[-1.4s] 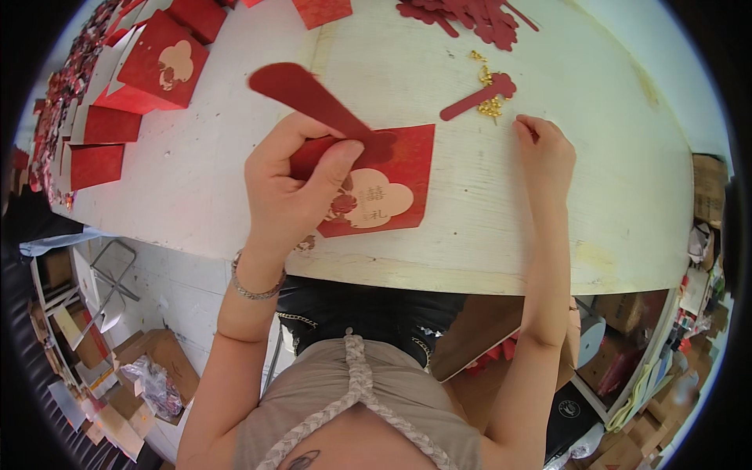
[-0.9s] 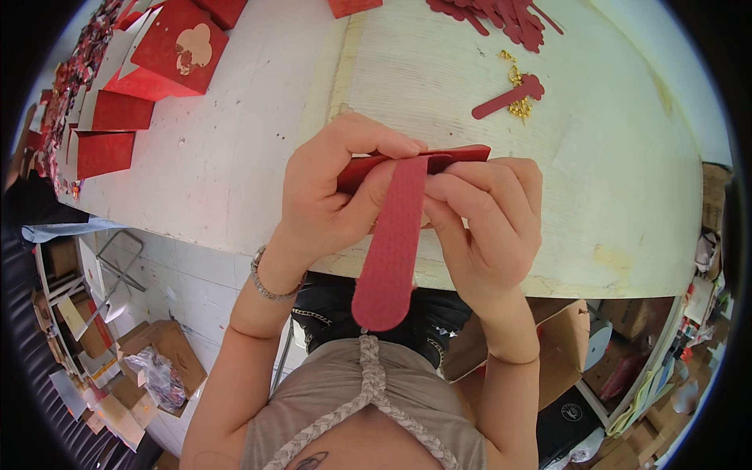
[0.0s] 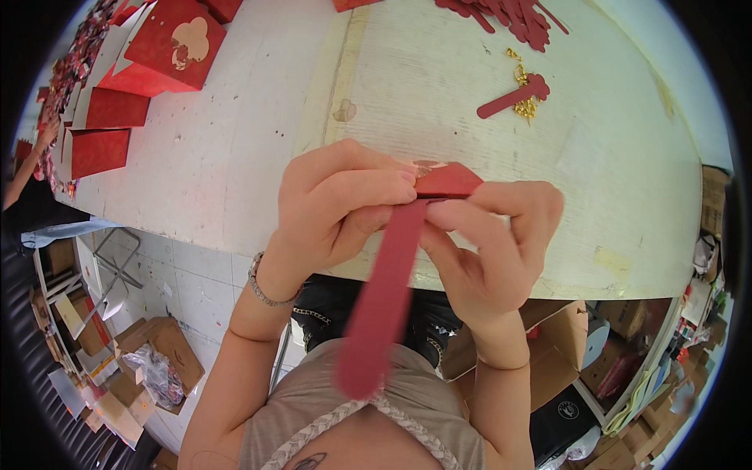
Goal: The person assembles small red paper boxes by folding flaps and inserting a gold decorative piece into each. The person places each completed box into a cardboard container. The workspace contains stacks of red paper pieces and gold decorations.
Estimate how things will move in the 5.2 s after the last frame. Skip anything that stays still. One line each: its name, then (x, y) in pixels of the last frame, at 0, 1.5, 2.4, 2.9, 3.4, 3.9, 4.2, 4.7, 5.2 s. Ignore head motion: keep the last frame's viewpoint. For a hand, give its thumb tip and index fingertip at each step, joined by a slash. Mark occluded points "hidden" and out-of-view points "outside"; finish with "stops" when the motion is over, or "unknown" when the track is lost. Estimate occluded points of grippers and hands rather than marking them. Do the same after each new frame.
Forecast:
red paper gift box: (441, 181) (398, 191) (394, 179) (395, 178) (384, 186) (420, 218) (388, 239) (483, 301) hidden
dark red handle strip: (385, 288) (369, 181) (347, 227) (364, 241) (354, 226) (376, 214) (436, 219) (567, 284) hidden
left hand: (398, 195)/(405, 183) (354, 166)/(376, 144) (361, 197)/(349, 193) (353, 228)/(388, 194) (350, 220)/(363, 201) (355, 214)/(375, 193) (376, 217)/(385, 199) (204, 155)/(141, 131) (200, 260)/(200, 257)
right hand: (420, 222)/(435, 209) (393, 233)/(420, 213) (395, 236)/(420, 212) (394, 243)/(411, 215) (384, 234)/(403, 207) (389, 235)/(389, 203) (389, 221)/(400, 199) (531, 312)/(539, 297) (454, 301)/(478, 243)

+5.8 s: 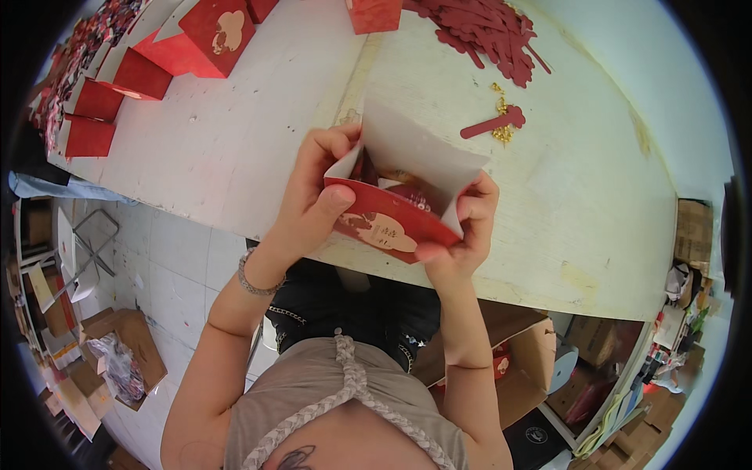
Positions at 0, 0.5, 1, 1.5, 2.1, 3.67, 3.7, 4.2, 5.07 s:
red paper gift box: (397, 200) (389, 190) (387, 203) (382, 205) (386, 216) (391, 205) (390, 206) (393, 213) (390, 146)
left hand: (346, 197)/(347, 152) (363, 153)/(361, 149) (332, 155)/(354, 143) (327, 139)/(355, 125) (354, 150)/(371, 140) (376, 143)/(389, 130) (376, 144)/(390, 130) (372, 145)/(392, 150) (368, 115)/(364, 101)
right hand: (399, 242)/(443, 211) (406, 211)/(435, 193) (445, 188)/(441, 164) (440, 198)/(415, 174) (447, 176)/(452, 191) (440, 161)/(441, 128) (439, 162)/(436, 128) (446, 172)/(427, 164) (494, 135)/(493, 108)

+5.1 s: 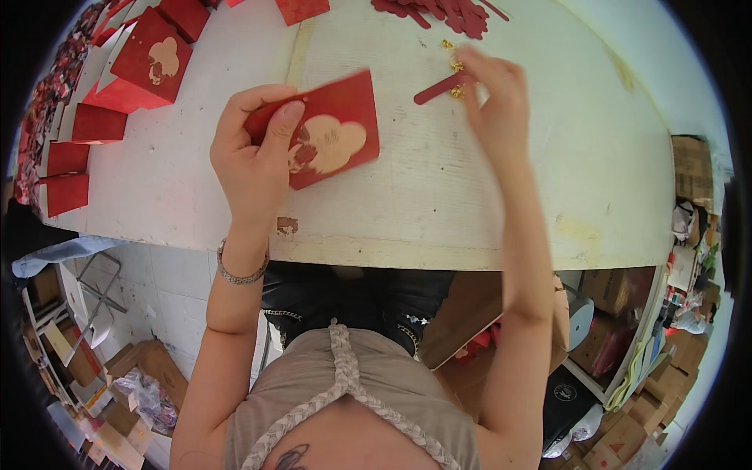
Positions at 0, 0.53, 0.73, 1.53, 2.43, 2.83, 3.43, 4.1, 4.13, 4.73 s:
red paper gift box: (329, 132) (339, 133) (337, 150) (347, 145) (365, 144) (395, 130) (357, 176) (317, 159) stops
dark red handle strip: (443, 87) (342, 75) (289, 148) (290, 67) (380, 197) (371, 210) (375, 74) (290, 154) (290, 153) (288, 162)
small gold pin: hidden hidden hidden hidden hidden (348, 127) (339, 145) (329, 143) stops
left hand: (298, 106)/(293, 92) (308, 107)/(310, 94) (318, 115)/(323, 94) (331, 113)/(317, 106) (333, 131)/(337, 114) (337, 144)/(335, 128) (317, 114)/(340, 89) (302, 119)/(302, 109) (305, 114)/(301, 111) (303, 124)/(284, 119)
right hand: (454, 95)/(445, 66) (405, 118)/(403, 101) (360, 114)/(361, 100) (420, 135)/(412, 116) (372, 149)/(367, 135) (361, 151)/(359, 136) (348, 151)/(357, 138) (340, 165)/(353, 152) (339, 166)/(352, 153) (342, 167)/(349, 148)

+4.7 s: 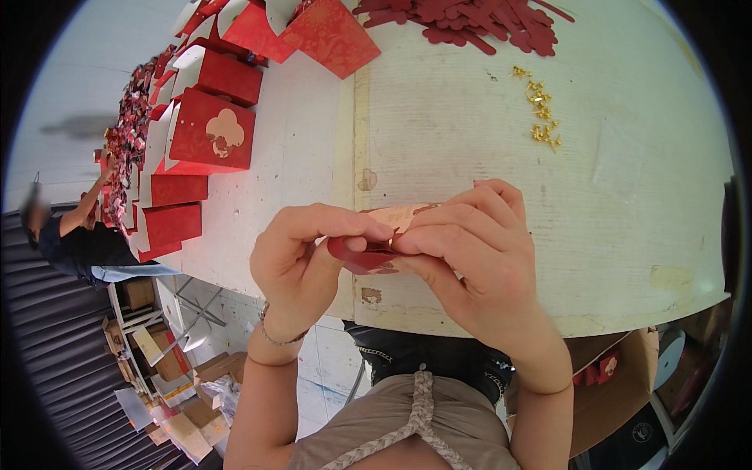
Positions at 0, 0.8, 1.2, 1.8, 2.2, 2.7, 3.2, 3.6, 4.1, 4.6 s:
red paper gift box: (397, 223) (408, 225) (408, 225) (411, 226) (420, 238) (429, 236) (572, 434) hidden hidden hidden
red paper gift box: (210, 130) (210, 130) (210, 130) (210, 130) (210, 130) (210, 130) (220, 128) (424, 252) (457, 244) (455, 248)
dark red handle strip: (356, 256) (369, 271) (368, 275) (389, 281) (387, 258) (387, 263) hidden hidden hidden hidden
left hand: (356, 237)/(341, 222) (383, 258)/(384, 230) (385, 256)/(378, 247) (379, 253)/(383, 250) (386, 247)/(382, 236) (370, 247)/(375, 242) (195, 155)/(176, 153) (426, 382)/(364, 324) (394, 310)/(360, 216) (395, 247)/(396, 240)
right hand: (411, 259)/(413, 246) (406, 263)/(406, 251) (410, 258)/(398, 242) (417, 263)/(409, 243) (412, 257)/(414, 244) (411, 253)/(405, 246) (593, 394)/(606, 368) (413, 312)/(472, 219) (455, 330)/(498, 276) (468, 265)/(480, 254)

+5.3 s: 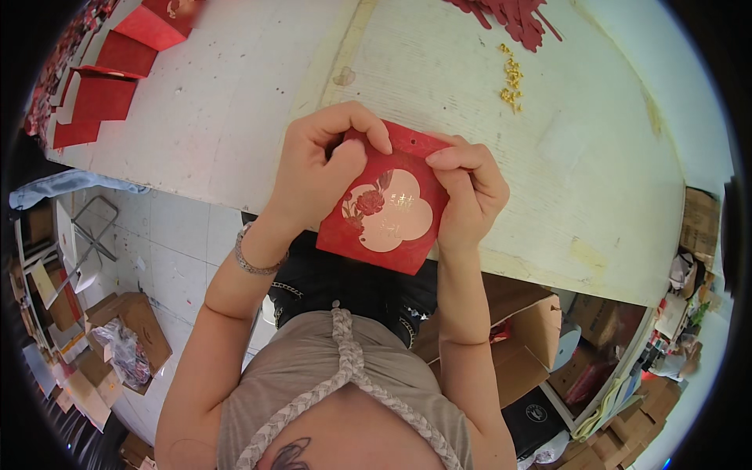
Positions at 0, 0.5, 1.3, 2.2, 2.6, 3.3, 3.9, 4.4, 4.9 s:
red paper gift box: (388, 202) (418, 107) (365, 135) (397, 157) (397, 163) (424, 159) (406, 181) (368, 158) (368, 159)
dark red handle strip: hidden hidden hidden (429, 55) (432, 61) (471, 175) (485, 123) (373, 148) (365, 177)
small gold pin: hidden hidden hidden hidden (415, 138) (412, 138) (399, 146) (386, 154) (383, 165)
left hand: (366, 129)/(387, 122) (369, 79)/(380, 42) (349, 67)/(353, 61) (399, 97)/(397, 76) (384, 112)/(397, 96) (400, 153)/(399, 141) (379, 135)/(424, 116) (348, 119)/(373, 105) (370, 134)/(353, 133)
right hand: (440, 159)/(432, 161) (437, 138)/(446, 110) outside (504, 45)/(505, 41) (434, 157)/(432, 140) (432, 167)/(429, 162) (410, 174)/(434, 164) (399, 185)/(417, 172) (397, 191)/(413, 176)

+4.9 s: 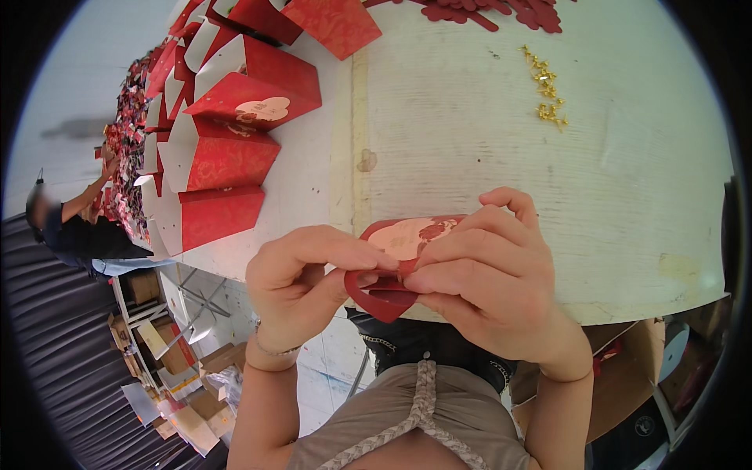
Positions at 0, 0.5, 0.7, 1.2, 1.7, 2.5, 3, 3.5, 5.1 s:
red paper gift box: (409, 244) (407, 246) (405, 245) (421, 262) (427, 276) (579, 405) hidden hidden hidden
red paper gift box: (264, 87) (264, 87) (264, 87) (264, 87) (264, 87) (279, 77) (401, 201) (421, 241) (436, 266)
dark red handle strip: (376, 300) (390, 315) (395, 313) (411, 280) (443, 262) hidden hidden hidden hidden
left hand: (369, 260)/(356, 261) (391, 298)/(401, 272) (383, 295)/(403, 263) (386, 273)/(390, 256) (404, 263)/(399, 256) (254, 114)/(244, 119) (315, 184)/(309, 168) (363, 249)/(364, 210) (379, 241)/(376, 202)
right hand: (424, 293)/(427, 286) (423, 296)/(422, 283) (423, 293)/(419, 282) (428, 284)/(397, 260) (437, 276)/(417, 247) (610, 402)/(615, 380) (448, 245)/(446, 112) (447, 262)/(473, 247) (472, 244)/(456, 222)

